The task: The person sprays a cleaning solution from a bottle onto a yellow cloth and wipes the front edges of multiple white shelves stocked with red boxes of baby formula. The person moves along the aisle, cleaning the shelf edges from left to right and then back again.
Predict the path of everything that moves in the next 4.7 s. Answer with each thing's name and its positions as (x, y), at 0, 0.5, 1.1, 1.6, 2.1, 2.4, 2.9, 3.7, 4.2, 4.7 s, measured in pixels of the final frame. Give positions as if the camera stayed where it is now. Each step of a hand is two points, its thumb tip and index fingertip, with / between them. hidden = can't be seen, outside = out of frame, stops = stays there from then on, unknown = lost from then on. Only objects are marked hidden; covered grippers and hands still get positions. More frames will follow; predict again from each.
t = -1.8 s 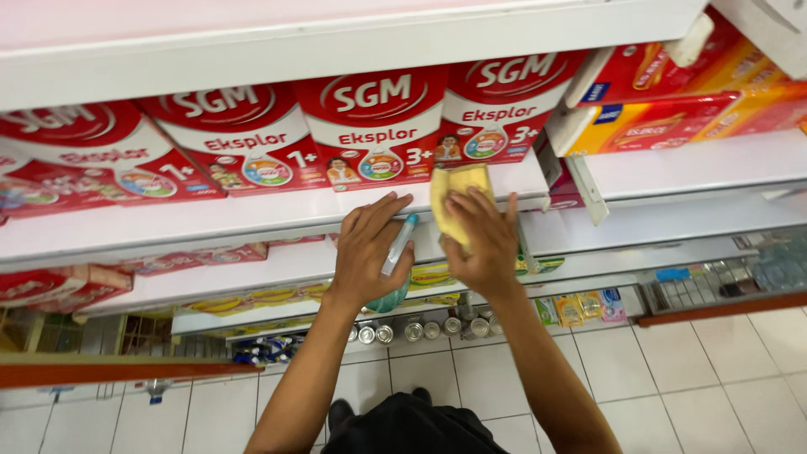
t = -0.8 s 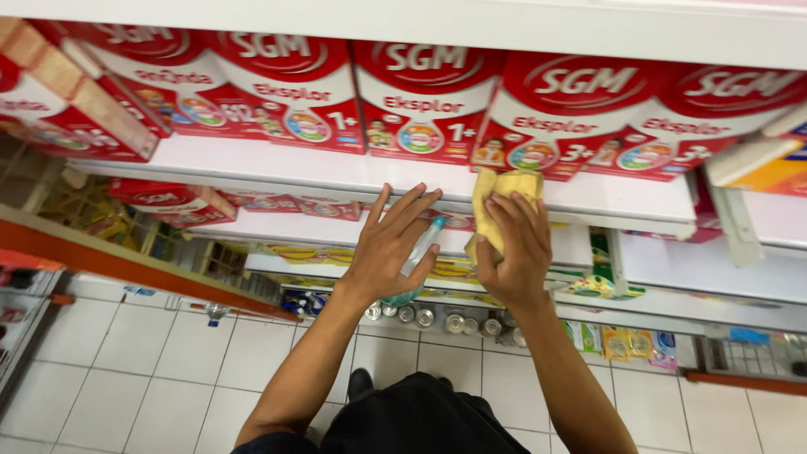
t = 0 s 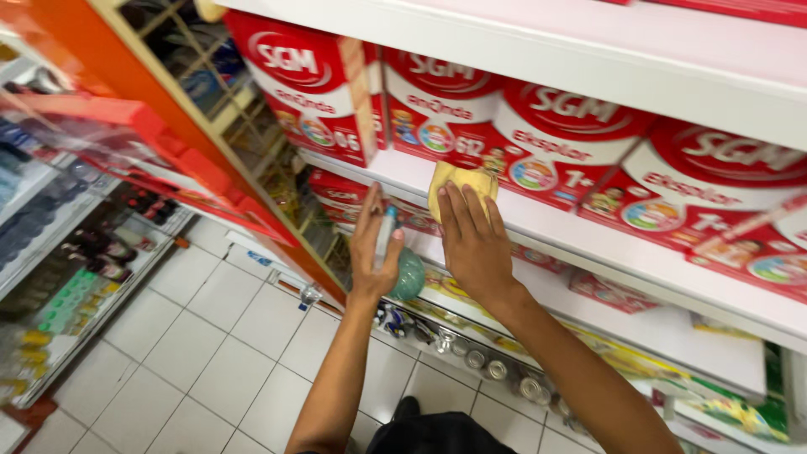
yellow cloth: (462, 189) (405, 169) (418, 175) (481, 204) (619, 273) (626, 265) (556, 239) (404, 166) (410, 167) (468, 207)
teal spray bottle: (398, 261) (387, 254) (392, 258) (415, 265) (471, 303) (460, 294) (440, 288) (381, 251) (380, 248) (429, 279)
left hand: (398, 229)/(393, 205) (384, 223)/(383, 217) (390, 221)/(378, 190) (423, 234)/(421, 219) (512, 241)/(503, 247) (486, 221)/(481, 232) (457, 213)/(455, 227) (376, 208)/(377, 202) (365, 205)/(369, 187) (442, 259)/(441, 241)
right hand: (444, 227)/(444, 189) (393, 207)/(390, 168) (397, 216)/(404, 171) (458, 245)/(469, 202) (594, 298)/(609, 260) (594, 293)/(610, 258) (530, 277)/(541, 239) (392, 215)/(391, 166) (397, 207)/(396, 164) (453, 252)/(453, 204)

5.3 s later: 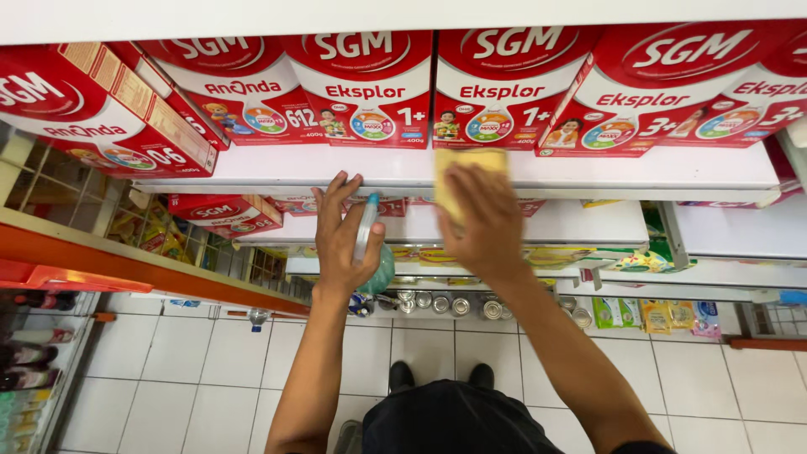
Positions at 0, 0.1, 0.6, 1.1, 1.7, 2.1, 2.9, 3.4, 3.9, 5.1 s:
yellow cloth: (468, 180) (427, 175) (541, 179) (689, 182) (741, 184) (708, 185) (746, 177) (750, 185) (575, 187) (249, 189)
teal spray bottle: (373, 253) (379, 252) (456, 252) (554, 246) (564, 246) (579, 248) (570, 245) (562, 251) (495, 266) (258, 275)
left hand: (381, 220)/(374, 204) (382, 218)/(375, 202) (476, 227)/(470, 207) (582, 226)/(568, 206) (589, 220)/(577, 205) (620, 214)/(605, 196) (606, 230)/(592, 202) (592, 228)/(583, 208) (521, 259)/(511, 235) (226, 262)/(242, 242)
right hand: (440, 205)/(451, 171) (400, 210)/(408, 171) (518, 206)/(529, 181) (658, 189)/(666, 174) (679, 192)/(718, 174) (656, 203)/(687, 182) (692, 190)/(721, 170) (704, 200)/(736, 177) (529, 212)/(536, 188) (256, 213)/(206, 199)

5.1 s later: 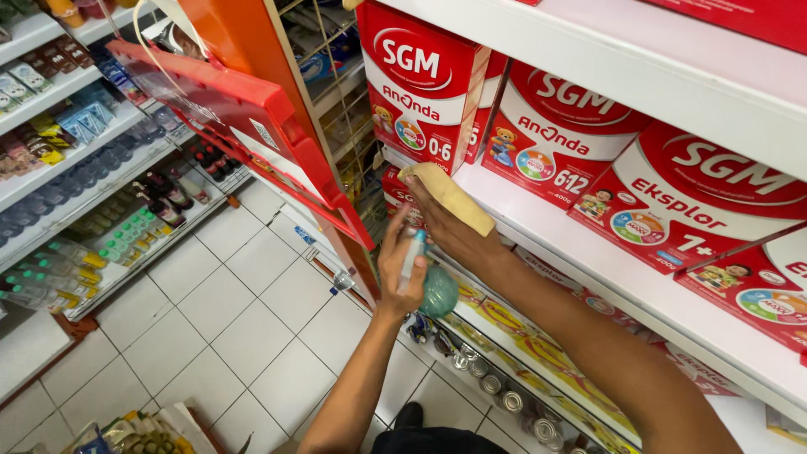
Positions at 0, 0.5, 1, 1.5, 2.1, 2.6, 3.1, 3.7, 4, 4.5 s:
yellow cloth: (451, 198) (489, 193) (573, 246) (701, 388) outside outside outside outside outside outside
teal spray bottle: (429, 280) (471, 303) (565, 369) outside outside outside outside outside outside outside
left hand: (418, 255)/(427, 241) (487, 279)/(481, 252) (594, 352)/(586, 323) outside outside outside outside outside outside outside/(803, 430)
right hand: (441, 219)/(414, 186) (490, 243)/(473, 204) (600, 303)/(591, 269) (731, 448)/(735, 428) outside outside outside outside outside outside

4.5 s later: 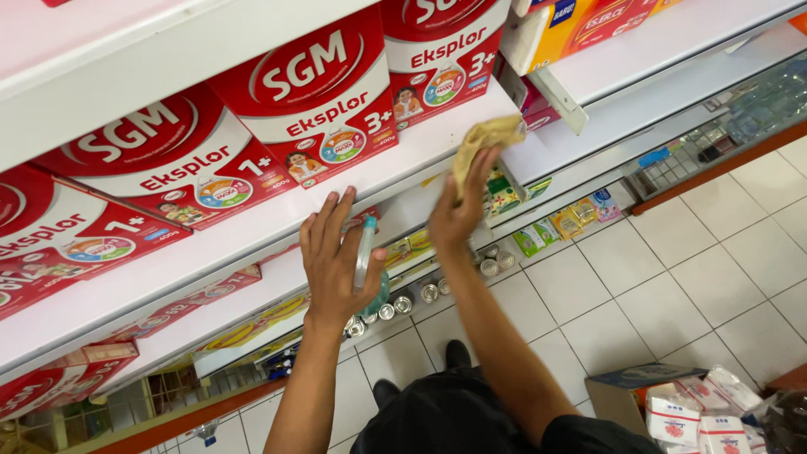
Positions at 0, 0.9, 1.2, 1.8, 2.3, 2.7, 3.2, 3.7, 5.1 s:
yellow cloth: (485, 146) (396, 184) (299, 235) (100, 314) outside outside outside (170, 278) (477, 207)
teal spray bottle: (369, 272) (345, 299) (287, 347) (146, 430) outside (45, 449) (40, 449) (193, 377) (415, 297)
left hand: (381, 243)/(367, 231) (358, 281)/(343, 262) (288, 323)/(275, 305) (122, 403)/(122, 382) outside/(35, 411) outside/(35, 412) outside/(1, 397) (198, 360)/(195, 333) (422, 267)/(412, 255)
right hand: (452, 177)/(484, 154) (383, 219)/(390, 192) (300, 269)/(274, 254) (135, 357)/(69, 353) (8, 392)/outside outside outside (179, 309)/(126, 312) (476, 222)/(485, 198)

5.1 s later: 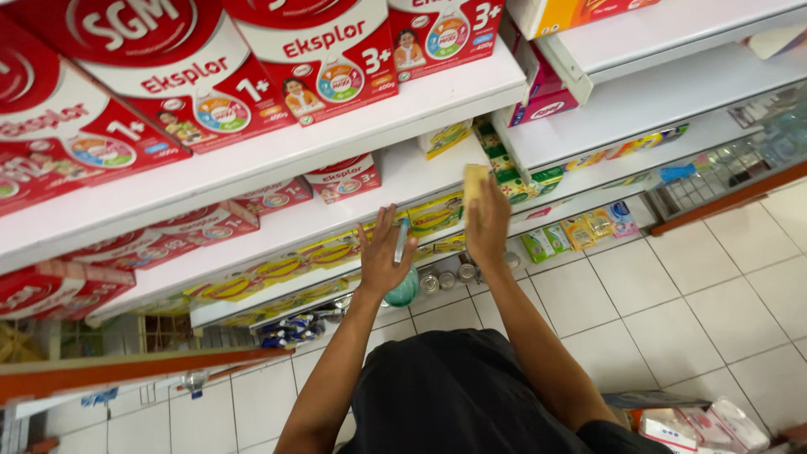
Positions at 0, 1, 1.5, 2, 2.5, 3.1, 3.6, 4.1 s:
yellow cloth: (475, 188) (473, 174) (433, 189) (463, 176) (458, 178) (417, 194) (344, 221) (355, 213)
teal spray bottle: (401, 271) (400, 263) (397, 263) (396, 268) (383, 274) (326, 292) (304, 304) (273, 313)
left hand: (413, 241)/(404, 228) (414, 235)/(407, 223) (409, 238)/(401, 223) (401, 228)/(395, 227) (375, 220)/(375, 226) (319, 258)/(317, 255) (302, 268)/(299, 260) (275, 278)/(274, 269)
right hand: (473, 203)/(485, 179) (454, 193)/(472, 165) (430, 210)/(429, 184) (456, 196)/(463, 170) (453, 198)/(456, 179) (410, 218)/(405, 197) (333, 247)/(328, 225) (365, 239)/(344, 218)

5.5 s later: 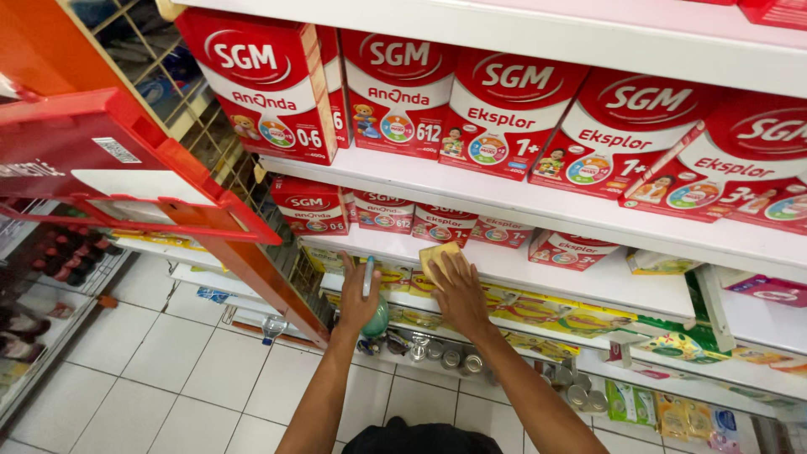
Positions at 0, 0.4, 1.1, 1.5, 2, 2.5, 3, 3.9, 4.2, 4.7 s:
yellow cloth: (439, 259) (383, 251) (376, 245) (369, 247) (428, 263) (405, 249) (502, 272) (661, 320) (680, 326) (694, 351)
teal spray bottle: (373, 305) (357, 312) (344, 298) (348, 301) (379, 304) (392, 304) (466, 323) (577, 355) (602, 366) (607, 370)
left hand: (378, 272)/(374, 264) (359, 274)/(355, 259) (341, 259)/(331, 246) (349, 261)/(346, 254) (376, 268)/(371, 257) (402, 276)/(395, 265) (492, 302)/(485, 285) (616, 342)/(605, 322) (631, 348)/(622, 325) (624, 352)/(619, 334)
right hand: (436, 292)/(433, 263) (385, 277)/(372, 253) (383, 267)/(368, 244) (380, 268)/(364, 244) (436, 280)/(426, 258) (406, 274)/(399, 249) (498, 303)/(497, 272) (652, 336)/(656, 312) (679, 347)/(674, 324) (689, 357)/(707, 349)

